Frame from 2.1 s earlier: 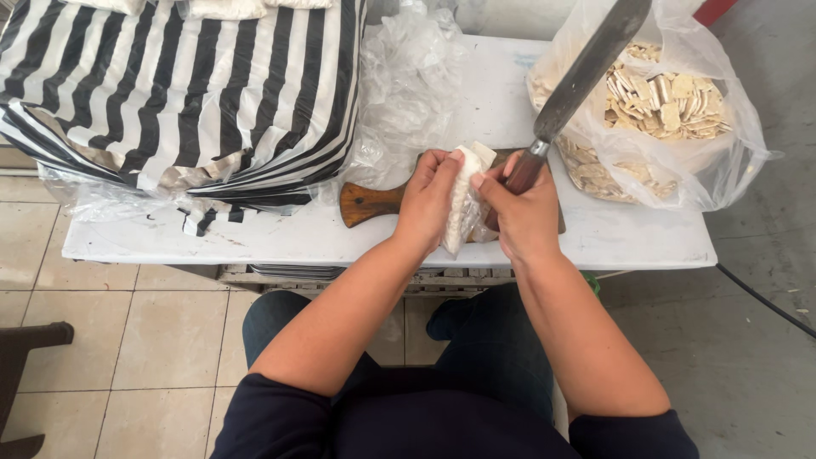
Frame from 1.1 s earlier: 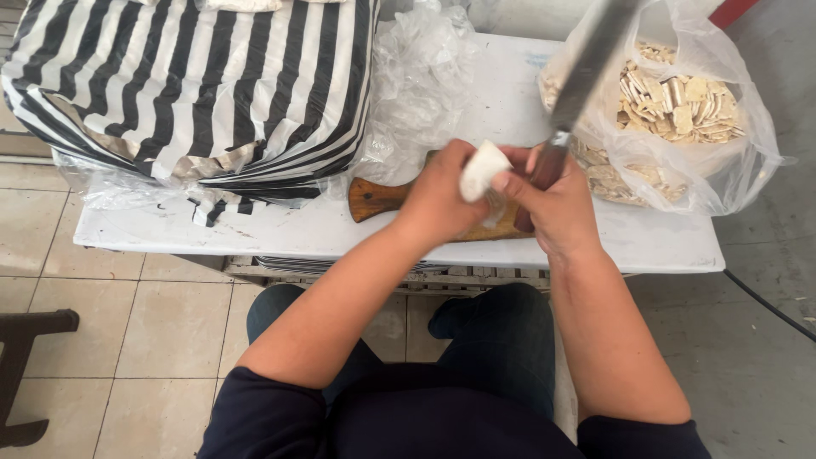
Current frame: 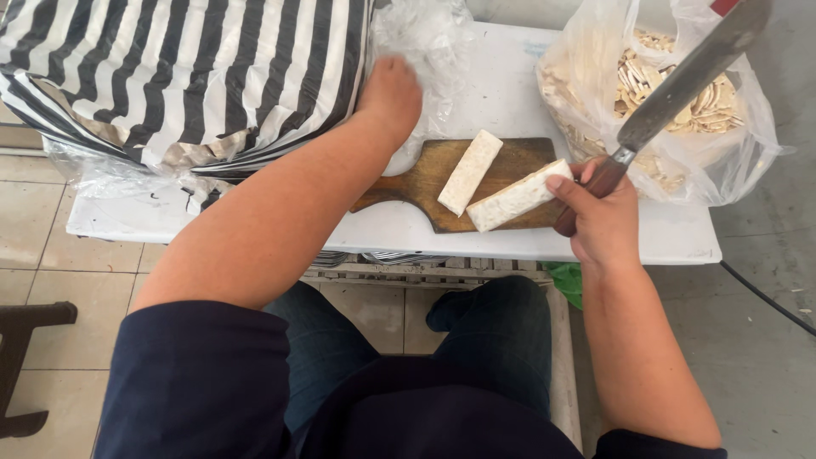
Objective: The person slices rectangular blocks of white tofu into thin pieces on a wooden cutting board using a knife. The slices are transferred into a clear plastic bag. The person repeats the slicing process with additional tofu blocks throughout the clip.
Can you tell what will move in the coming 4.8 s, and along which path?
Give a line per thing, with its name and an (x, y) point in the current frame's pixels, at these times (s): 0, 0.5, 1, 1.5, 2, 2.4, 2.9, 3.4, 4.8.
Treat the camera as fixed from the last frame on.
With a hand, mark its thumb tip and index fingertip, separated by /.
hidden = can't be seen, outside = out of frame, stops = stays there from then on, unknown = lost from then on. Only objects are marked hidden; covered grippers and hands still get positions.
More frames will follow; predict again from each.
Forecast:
knife with brown wooden handle: (663, 108) (643, 108) (600, 106) (568, 179) (543, 201) stops
white rectangular tofu block: (519, 196) (513, 202) (505, 203) (517, 198) (489, 201) (485, 202) (500, 199) (513, 197) (511, 194)
white rectangular tofu block: (471, 172) (468, 182) (470, 158) (512, 166) (490, 173) (483, 174) (481, 170) (461, 172) (460, 171)
left hand: (398, 106)/(399, 89) (473, 157)/(475, 133) (461, 154)/(466, 128) (510, 226)/(501, 161) (462, 235)/(466, 156) (459, 226)/(460, 160) (505, 216)/(512, 167) (519, 204)/(521, 171) (519, 199)/(518, 179)
right hand: (554, 182)/(584, 180) (547, 184)/(576, 181) (535, 184)/(557, 181) (569, 240)/(584, 221) (563, 258)/(563, 225) (553, 263)/(553, 228) (557, 254)/(555, 235) stops

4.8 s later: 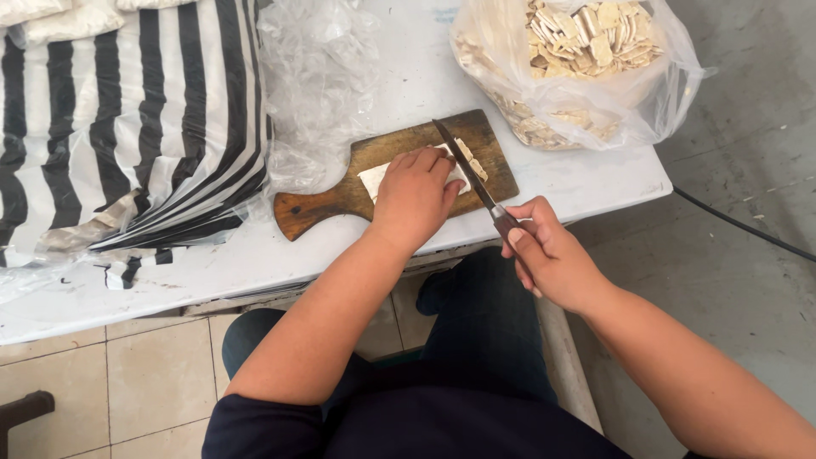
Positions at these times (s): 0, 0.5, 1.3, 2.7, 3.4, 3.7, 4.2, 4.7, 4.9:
knife with brown wooden handle: (477, 185) (465, 170) (477, 179) (475, 194) (472, 187) (462, 181) (470, 188) (459, 166) (465, 181)
right hand: (512, 233)/(508, 219) (495, 215)/(492, 202) (512, 229)/(507, 214) (511, 244)/(506, 230) (509, 237)/(505, 223) (495, 232)/(490, 217) (507, 237)/(503, 224) (491, 208)/(489, 195) (501, 230)/(499, 216)

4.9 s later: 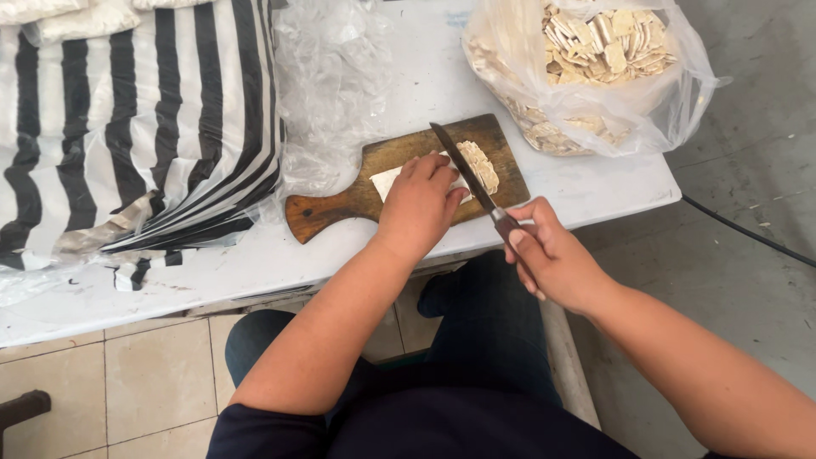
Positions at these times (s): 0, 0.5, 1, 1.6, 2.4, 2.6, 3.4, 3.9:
knife with brown wooden handle: (476, 186) (463, 169) (475, 193) (475, 197) (477, 201) (468, 190) (465, 187) (472, 198)
right hand: (512, 235)/(509, 221) (493, 210)/(489, 197) (506, 240)/(503, 225) (510, 247)/(507, 232) (514, 251)/(509, 237) (501, 240)/(495, 223) (496, 237)/(492, 222) (509, 246)/(505, 231)

